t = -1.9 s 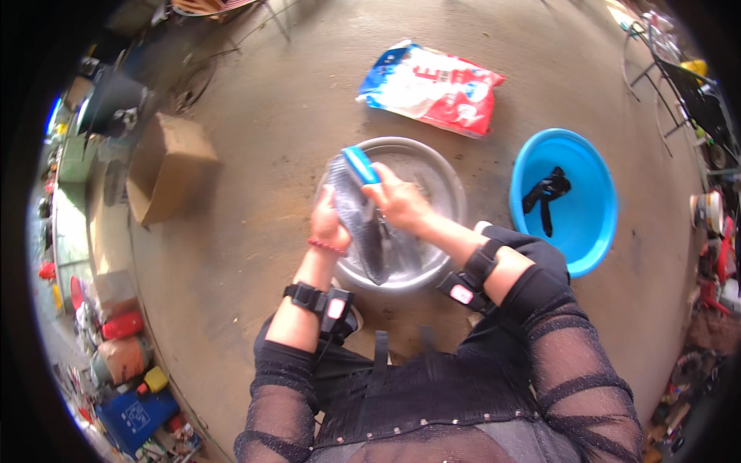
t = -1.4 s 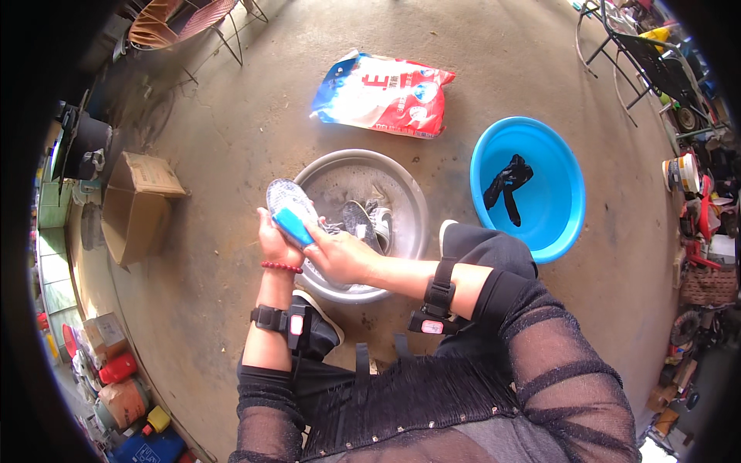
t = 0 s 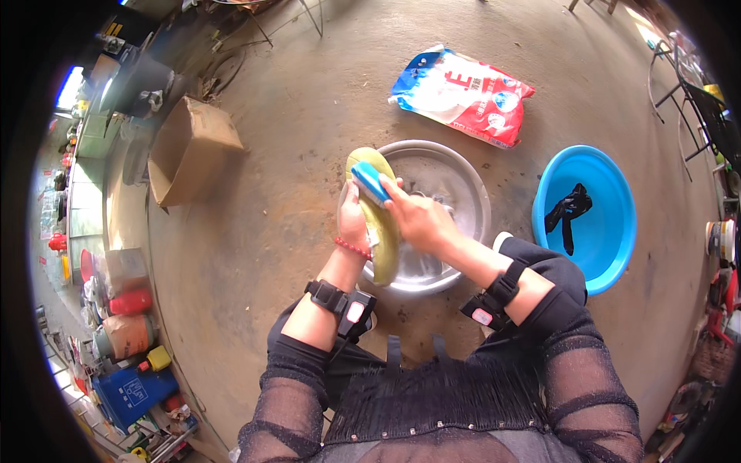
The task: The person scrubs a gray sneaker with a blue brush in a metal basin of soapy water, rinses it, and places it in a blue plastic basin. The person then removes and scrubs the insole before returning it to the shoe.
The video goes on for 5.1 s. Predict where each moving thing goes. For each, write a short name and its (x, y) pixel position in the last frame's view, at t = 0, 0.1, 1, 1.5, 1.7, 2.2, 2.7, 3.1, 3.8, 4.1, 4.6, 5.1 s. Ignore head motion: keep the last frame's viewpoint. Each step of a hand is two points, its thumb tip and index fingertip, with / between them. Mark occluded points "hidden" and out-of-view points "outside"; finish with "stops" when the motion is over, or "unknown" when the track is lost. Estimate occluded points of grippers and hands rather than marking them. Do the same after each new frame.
blue scrub brush: (370, 184) (373, 179) (406, 219) (396, 254) (401, 255) (404, 257) (392, 227) hidden hidden hidden hidden hidden
gray insole with yellow-green underside: (377, 220) (379, 220) (359, 180) (357, 178) (354, 179) (343, 192) (355, 201) (392, 229) (406, 206) (408, 206) (414, 204) (398, 197)
gray insole with yellow-green underside: (419, 216) (419, 216) (419, 216) (419, 216) (419, 216) (419, 216) (419, 216) (420, 225) (411, 196) (411, 197) (412, 199) (396, 193)
left hand: (344, 178)/(378, 168) (350, 179)/(385, 169) (358, 221)/(356, 218) (363, 192)/(369, 172) (366, 187)/(378, 165) (357, 189)/(359, 182) (347, 192)/(359, 182) (385, 205)/(390, 198) (384, 186)/(393, 197) (396, 188)/(393, 199) (393, 186)/(398, 191) (368, 183)/(380, 185)
right hand: (386, 213)/(380, 185) (389, 201)/(385, 172) (409, 233)/(416, 217) (405, 257)/(408, 267) (408, 260)/(411, 269) (417, 270)/(417, 269) (395, 254)/(402, 247) (427, 215)/(435, 207) (407, 214)/(407, 194) (409, 218)/(410, 210) (418, 203)/(415, 201) (401, 187)/(399, 183)

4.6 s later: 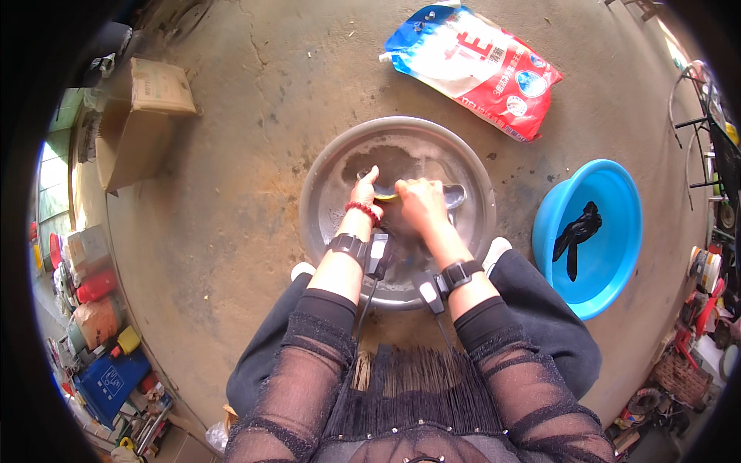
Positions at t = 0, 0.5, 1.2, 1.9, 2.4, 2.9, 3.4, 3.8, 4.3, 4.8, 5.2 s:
gray insole with yellow-green underside: (399, 193) (380, 186) (382, 181) (349, 185) (381, 176) (378, 174) (374, 176) (371, 177) (383, 182) (405, 166) (410, 170)
gray insole with yellow-green underside: (399, 198) (381, 193) (386, 183) (350, 193) (392, 178) (394, 168) (390, 177) (387, 183) (392, 181) (413, 163) (427, 175)
left hand: (374, 167)/(380, 171) (342, 163)/(359, 167) (361, 196)/(374, 170) (341, 170)/(365, 160) (372, 167)/(389, 164) (358, 156)/(357, 155) (366, 185)/(360, 162) (338, 155)/(360, 149) (375, 167)/(396, 165) (385, 164)/(399, 167) (389, 159)/(397, 163)
right hand: (405, 197)/(402, 193) (387, 178)/(384, 173) (399, 180)/(397, 174) (338, 206)/(339, 186) (374, 163)/(371, 156) (382, 169)/(390, 153) (395, 179)/(394, 177) (383, 191)/(391, 175) (378, 174)/(381, 163) (402, 156)/(395, 153) (442, 139)/(423, 131)

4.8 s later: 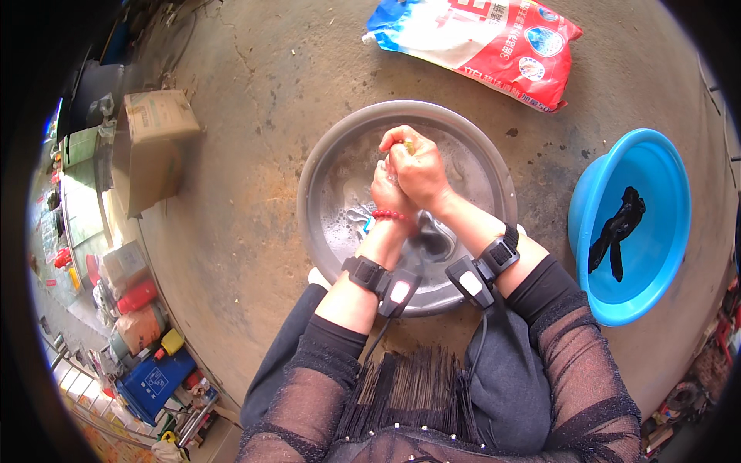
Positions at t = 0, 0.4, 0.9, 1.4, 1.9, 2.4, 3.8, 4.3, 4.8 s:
blue scrub brush: (387, 234) (387, 234) (387, 234) (387, 234) (387, 234) (387, 234) (363, 242) (367, 230) (384, 178)
gray insole with yellow-green underside: (402, 159) (407, 163) (369, 175) (395, 173) (557, 202) (644, 226) (648, 255) stops
gray insole with yellow-green underside: (405, 155) (422, 168) (392, 194) (423, 203) (572, 258) (640, 242) (630, 265) stops
gray sneaker: (386, 246) (386, 246) (386, 246) (386, 246) (386, 246) (386, 246) (364, 209) (369, 205) (369, 205)
left hand: (383, 158)/(399, 159) (382, 152)/(395, 154) (324, 165)/(321, 156) (299, 175)/(323, 158) (329, 182)/(347, 171) (363, 227)/(371, 229) (346, 225)/(362, 220) (361, 215)/(367, 214) (338, 209)/(358, 194)
right hand: (392, 148)/(382, 147) (433, 122)/(413, 115) (432, 183)/(421, 193) (460, 156)/(465, 149) (637, 214)/(636, 178) (660, 211)/(679, 200) (383, 257)/(393, 246) (382, 253)/(384, 243) (413, 206)/(406, 178)

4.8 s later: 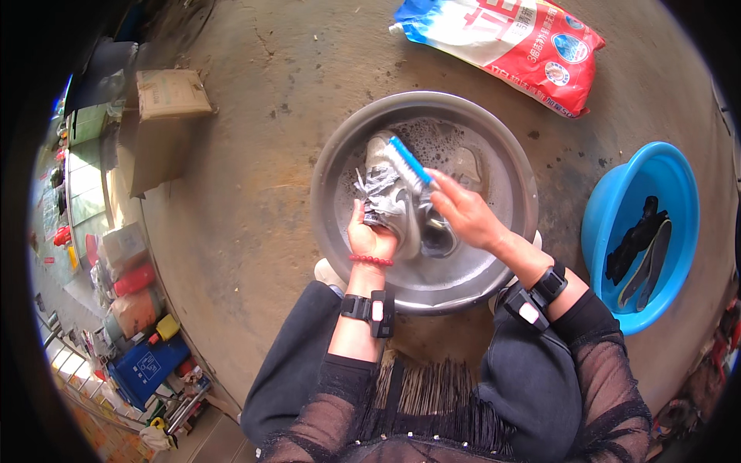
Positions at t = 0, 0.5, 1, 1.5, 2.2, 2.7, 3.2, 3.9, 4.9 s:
blue scrub brush: (409, 166) (389, 181) (393, 206) (419, 147) (445, 125) (477, 109) (429, 94) (445, 101) (337, 209)
gray sneaker: (387, 194) (394, 179) (393, 176) (360, 187) (347, 185) (396, 138) (435, 132) (446, 134) (352, 186)
left hand: (352, 198)/(374, 184) (369, 195)/(386, 184) (356, 193)/(384, 182) (347, 197)/(367, 180) (321, 185)/(351, 153) (366, 155)/(376, 138) (408, 139)/(424, 130) (388, 138)/(424, 127) (351, 197)/(369, 181)
right hand: (434, 198)/(428, 169) (421, 215)/(396, 189) (425, 228)/(401, 209) (450, 181)/(436, 148) (477, 167)/(456, 132) (493, 146)/(480, 130) (446, 135)/(434, 107) (457, 155)/(441, 123) (397, 195)/(373, 164)

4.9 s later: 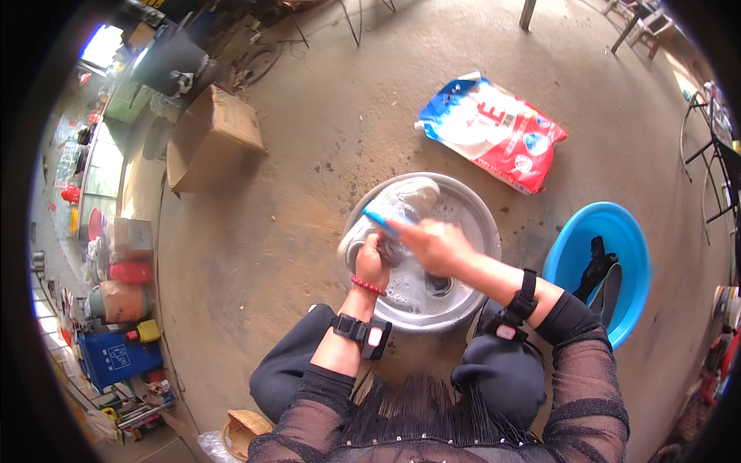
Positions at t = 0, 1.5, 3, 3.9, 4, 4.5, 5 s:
blue scrub brush: (382, 223) (361, 253) (344, 260) (382, 217) (408, 202) (411, 191) (382, 204)
gray sneaker: (389, 216) (371, 263) (375, 267) (352, 245) (348, 243) (348, 242) (358, 242)
left hand: (379, 231)/(392, 223) (398, 292)/(402, 274) (386, 301)/(398, 283) (371, 267)/(376, 251) (370, 263)/(375, 251) (367, 258)/(371, 240) (359, 252)/(370, 241)
right hand: (412, 229)/(400, 209) (404, 275)/(384, 252) (388, 281)/(366, 263) (409, 245)/(397, 215) (418, 235)/(411, 206) (416, 227)/(411, 196) (403, 230)/(395, 199)

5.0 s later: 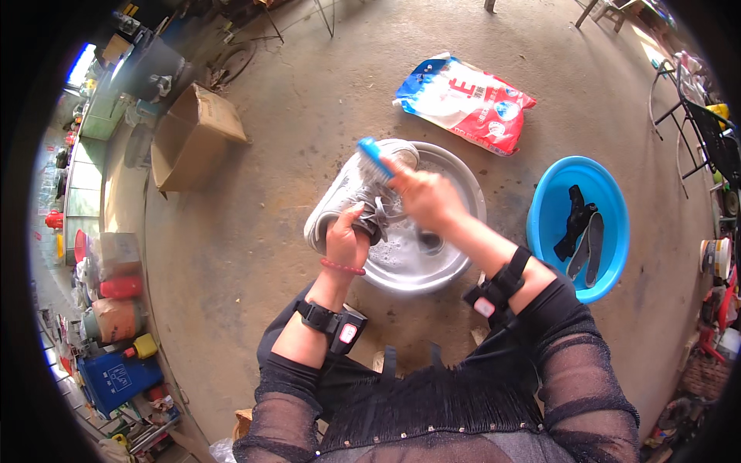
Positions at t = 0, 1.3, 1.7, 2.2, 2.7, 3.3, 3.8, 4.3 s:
blue scrub brush: (376, 160) (408, 129) (412, 141) (413, 130) (402, 130) (390, 144) (401, 154) (416, 133)
gray sneaker: (357, 197) (374, 183) (409, 178) (397, 162) (396, 189) (376, 188) (380, 187) (394, 181)
left hand: (358, 206)/(367, 195) (356, 183)/(376, 171) (402, 175)/(410, 176) (410, 173)/(417, 171) (384, 193)/(396, 185) (362, 196)/(376, 187) (364, 198)/(371, 190) (378, 187)/(385, 180)
right hand: (397, 181)/(388, 154) (425, 159)/(421, 137) (428, 160)/(421, 135) (433, 147)/(425, 125) (413, 161)/(413, 131) (402, 167)/(404, 139) (413, 178)/(415, 149) (420, 158)/(423, 135)

